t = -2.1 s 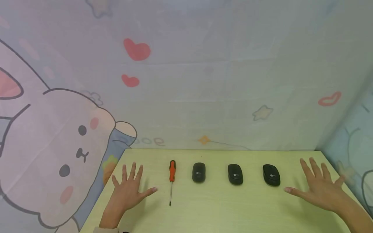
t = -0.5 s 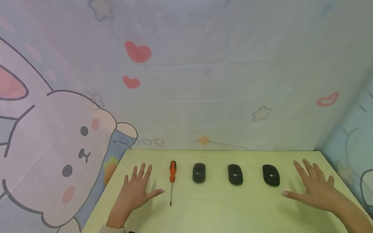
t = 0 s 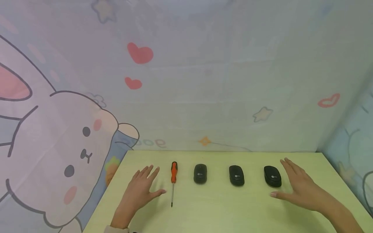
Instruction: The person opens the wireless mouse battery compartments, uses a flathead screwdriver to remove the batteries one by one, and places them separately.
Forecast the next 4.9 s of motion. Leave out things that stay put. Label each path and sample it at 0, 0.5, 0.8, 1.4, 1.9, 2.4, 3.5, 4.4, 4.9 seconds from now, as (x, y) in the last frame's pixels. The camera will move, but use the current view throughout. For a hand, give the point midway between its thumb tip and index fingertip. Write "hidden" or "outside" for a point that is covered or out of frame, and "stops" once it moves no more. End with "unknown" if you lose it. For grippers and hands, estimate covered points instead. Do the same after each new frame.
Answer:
left hand: (162, 175) (166, 182) (171, 184) (183, 178) (188, 176) (193, 173) (198, 172) (198, 165) (199, 166)
right hand: (269, 172) (256, 176) (246, 177) (228, 176) (216, 179) (207, 177) (200, 172) stops

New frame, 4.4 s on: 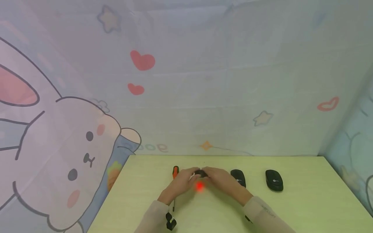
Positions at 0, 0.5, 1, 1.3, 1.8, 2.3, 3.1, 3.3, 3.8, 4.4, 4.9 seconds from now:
black wireless mouse: (200, 175) (202, 181) (204, 187) (203, 191) (203, 197) (205, 200) (206, 198) (207, 197) (207, 198) (208, 197) (207, 201)
left hand: (199, 169) (200, 169) (201, 180) (200, 184) (199, 189) (201, 192) (201, 190) (202, 187) (207, 182) (210, 184) (209, 189)
right hand: (200, 172) (200, 173) (202, 176) (202, 178) (202, 182) (204, 186) (203, 194) (203, 194) (204, 194) (205, 194) (204, 198)

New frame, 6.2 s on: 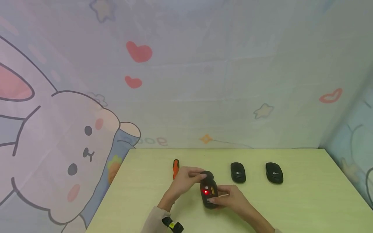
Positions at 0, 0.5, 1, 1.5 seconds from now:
black battery cover: (207, 176) (198, 171) (186, 168) (173, 165)
left hand: (205, 171) (194, 165) (182, 163) (170, 162)

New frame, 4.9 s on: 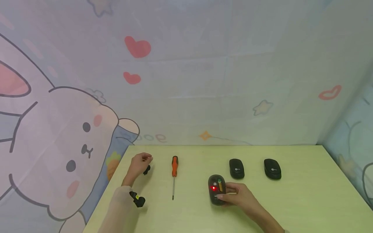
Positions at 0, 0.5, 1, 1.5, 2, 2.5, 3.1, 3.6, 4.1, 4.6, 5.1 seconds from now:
orange and black screwdriver: (174, 173) (174, 173) (174, 173) (174, 173) (174, 173) (176, 172) (174, 171) (175, 166) (175, 163) (182, 161) (188, 158)
left hand: (153, 155) (162, 154) (172, 156) (176, 159) (177, 160) (176, 160) (174, 162) (176, 158) (177, 151) (182, 147) (187, 146)

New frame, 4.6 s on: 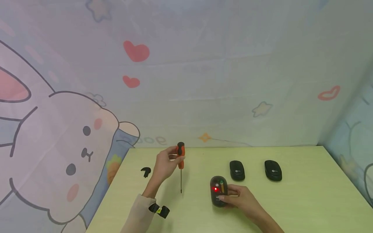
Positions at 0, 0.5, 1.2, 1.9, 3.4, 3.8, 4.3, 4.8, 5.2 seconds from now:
orange and black screwdriver: (181, 163) (187, 160) (196, 160) (207, 165) (213, 171) (215, 175) (220, 185) (214, 177) (212, 171)
left hand: (181, 149) (186, 148) (195, 150) (208, 160) (213, 166) (215, 170) (219, 179) (214, 174) (211, 168)

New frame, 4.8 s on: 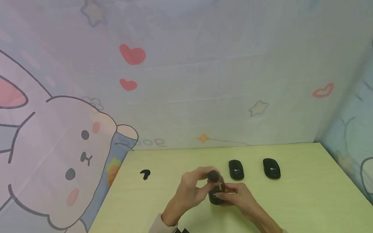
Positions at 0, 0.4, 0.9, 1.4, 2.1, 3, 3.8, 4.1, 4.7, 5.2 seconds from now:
orange and black screwdriver: (215, 177) (212, 171) (205, 163) (204, 164) (203, 163) (208, 174) (211, 184) stops
left hand: (215, 174) (212, 168) (204, 158) (202, 157) (201, 156) (207, 168) (210, 180) stops

